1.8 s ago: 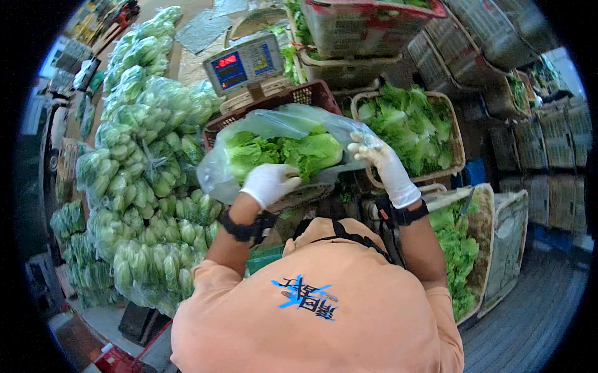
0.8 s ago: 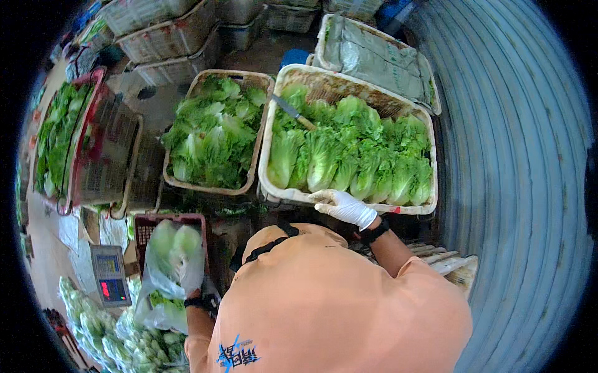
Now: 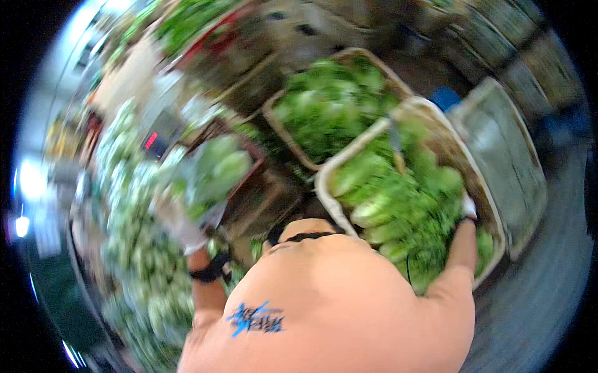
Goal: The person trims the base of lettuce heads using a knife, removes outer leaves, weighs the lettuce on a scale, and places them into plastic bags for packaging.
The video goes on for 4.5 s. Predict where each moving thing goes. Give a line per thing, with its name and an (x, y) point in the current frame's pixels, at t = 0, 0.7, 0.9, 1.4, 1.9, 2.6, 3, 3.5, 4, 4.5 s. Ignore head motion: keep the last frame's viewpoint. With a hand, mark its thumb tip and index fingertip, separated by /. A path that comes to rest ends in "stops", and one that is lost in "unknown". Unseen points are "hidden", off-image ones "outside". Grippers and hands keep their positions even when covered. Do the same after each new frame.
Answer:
knife with wooden handle: (396, 147) (396, 147) (396, 147) (392, 142) (399, 147) (350, 114) (310, 123) (346, 103) (363, 93) (356, 70)
long romaine lettuce head: (450, 200) (469, 212) (471, 224) (328, 179) (286, 163) (293, 146) (279, 131) (268, 120) (326, 132) (289, 115)
left hand: (175, 197)/(162, 189) (261, 161)/(258, 139) (335, 164)/(344, 136) (326, 166)/(338, 144) (299, 147)/(307, 124) (307, 146)/(323, 136) (309, 143)/(302, 119) (298, 131)/(286, 112) (276, 89)/(295, 88) (289, 119)/(308, 121)
right hand: (461, 187)/(459, 198) (496, 216)/(501, 209) (505, 222)/(508, 206) (400, 151)/(410, 147) (394, 144)/(395, 143) (342, 136)/(344, 133) (330, 134)/(327, 116) (358, 114)/(363, 111) (358, 121)/(341, 119) (336, 86)/(342, 90)

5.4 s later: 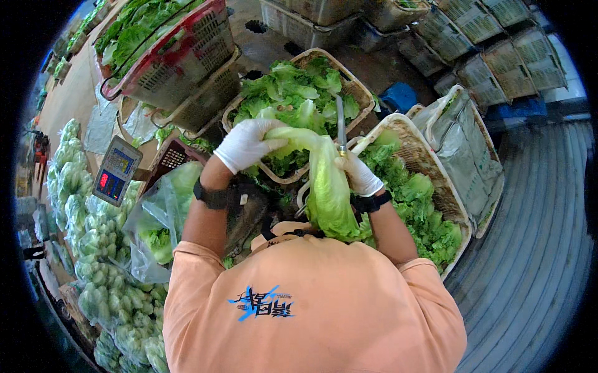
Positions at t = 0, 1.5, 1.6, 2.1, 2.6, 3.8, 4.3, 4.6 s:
clear plastic bag of lettuce: (161, 222) (161, 222) (161, 222) (161, 222) (163, 233) (168, 223) (177, 228) (156, 225)
knife with wooden handle: (341, 131) (358, 180) (360, 188) (360, 188) (360, 188) hidden hidden hidden
long romaine lettuce head: (332, 191) (302, 206) (311, 211) (239, 259) (178, 272) (150, 245) hidden hidden
left hand: (282, 143)/(286, 131) (289, 205)/(284, 179) (301, 206)/(284, 177) (171, 279)/(151, 277) (131, 272)/(127, 252) (165, 270)/(153, 266) (184, 278)/(185, 279) (102, 253)/(111, 254)
right hand: (335, 159)/(327, 150) (348, 196)/(341, 177) (335, 198)/(311, 185) (253, 275)/(227, 217) (165, 264)/(171, 264) (187, 206)/(189, 193) (209, 190)/(212, 203) (135, 181)/(129, 179)

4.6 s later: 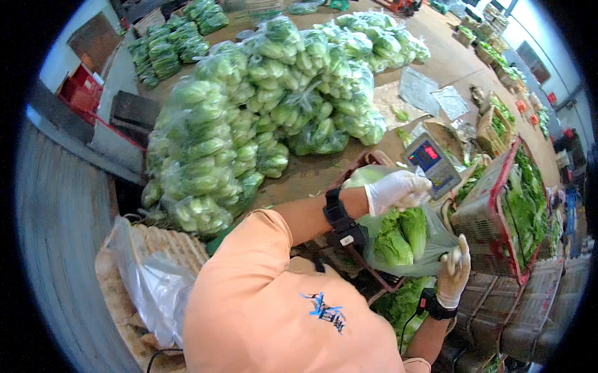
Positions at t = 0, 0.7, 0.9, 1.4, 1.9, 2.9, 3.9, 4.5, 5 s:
clear plastic bag of lettuce: (400, 231) (383, 223) (382, 221) (383, 218) (388, 210) (372, 216) (352, 203) (213, 174) (150, 183)
left hand: (423, 185)/(418, 198) (384, 220)/(382, 218) (366, 198)/(358, 202) (365, 200)/(357, 205) (398, 225)/(415, 223) (375, 246)/(365, 246) (328, 204)/(320, 164) (214, 197)/(235, 191) (151, 216)/(157, 217)
right hand: (460, 259)/(457, 240) (408, 253)/(408, 249) (413, 263)/(406, 267) (425, 249)/(419, 260) (387, 240)/(391, 226) (425, 227)/(425, 223) (548, 203)/(539, 188) (210, 87)/(223, 105) (145, 173)/(150, 180)

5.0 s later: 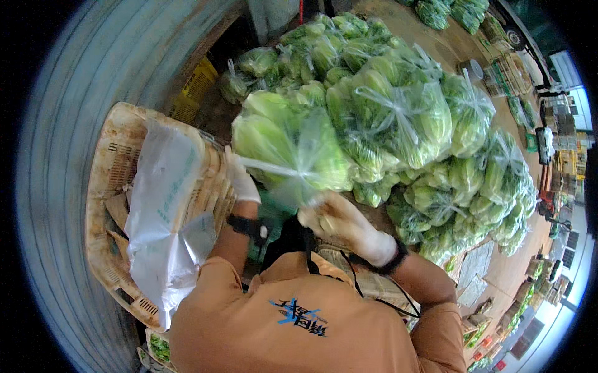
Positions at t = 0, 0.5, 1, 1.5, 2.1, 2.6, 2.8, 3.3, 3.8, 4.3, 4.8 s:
clear plastic bag of lettuce: (290, 149) (269, 144) (271, 150) (279, 155) stops
empty clear plastic bag: (166, 219) (166, 219) (166, 219) (168, 233) (191, 279) (212, 296) (216, 306) (321, 304) (343, 345) (348, 357) (357, 352)
left hand: (240, 152)/(244, 147) (262, 159)/(246, 159) (274, 199)/(268, 189) (179, 241)/(168, 232) (248, 328)/(241, 324) (200, 304)/(194, 291) (170, 267)/(163, 253) (165, 264)/(171, 254) (297, 356)/(315, 342) (310, 371)/(319, 372) (346, 336)/(382, 341)
right hand: (319, 222)/(308, 209) (291, 188)/(289, 181) (386, 242)/(384, 234) (344, 308)/(341, 306) (275, 312)/(275, 299) (269, 329)/(273, 328) (277, 343)/(283, 343) (399, 351)/(399, 350) (318, 364)/(323, 362) (341, 359)/(366, 363) outside

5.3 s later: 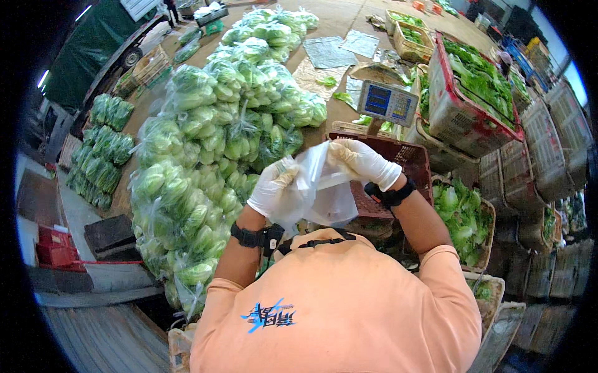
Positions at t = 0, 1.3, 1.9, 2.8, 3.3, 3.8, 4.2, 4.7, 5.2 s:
empty clear plastic bag: (316, 186) (290, 151) (333, 178) (400, 164) (396, 171) (370, 183) (429, 90) (384, 186) (386, 165)
left hand: (293, 169)/(299, 167) (285, 178)/(285, 176) (252, 182)/(246, 185) (343, 135)/(342, 126) (321, 163)/(319, 159) (311, 190)/(315, 180) (339, 95)/(338, 79) (323, 161)/(327, 168) (328, 150)/(337, 159)
right hand: (332, 147)/(330, 160) (280, 166)/(281, 170) (424, 160)/(420, 163) (451, 166)/(453, 151) (438, 196)/(440, 185) (425, 192)/(426, 187) (517, 147)/(520, 139) (444, 172)/(447, 174) (408, 152)/(410, 136)

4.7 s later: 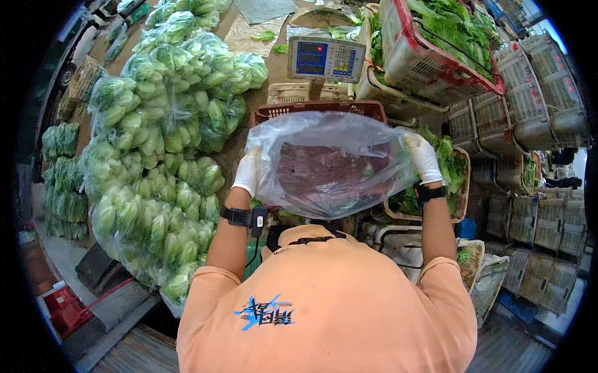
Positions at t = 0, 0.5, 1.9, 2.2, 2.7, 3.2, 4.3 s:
knife with wooden handle: (449, 262) (449, 262) (449, 262) (449, 262) (450, 278) (465, 251) (486, 235)
empty clear plastic bag: (332, 163) (329, 140) (344, 146) stops
broad romaine lettuce head: hidden hidden hidden (462, 254) (462, 254) (452, 240) (473, 234)
left hand: (255, 147)/(263, 152) (258, 133)/(273, 138) (232, 137)/(213, 130) (290, 135)/(272, 113) (371, 166)/(367, 144) (410, 184)/(411, 171) (486, 219)/(474, 215)
right hand: (405, 137)/(410, 136) (352, 129)/(353, 106) (365, 198)/(357, 187) (442, 234)/(443, 232) (451, 269)/(447, 272) (455, 236)/(453, 247) (473, 236)/(475, 230)

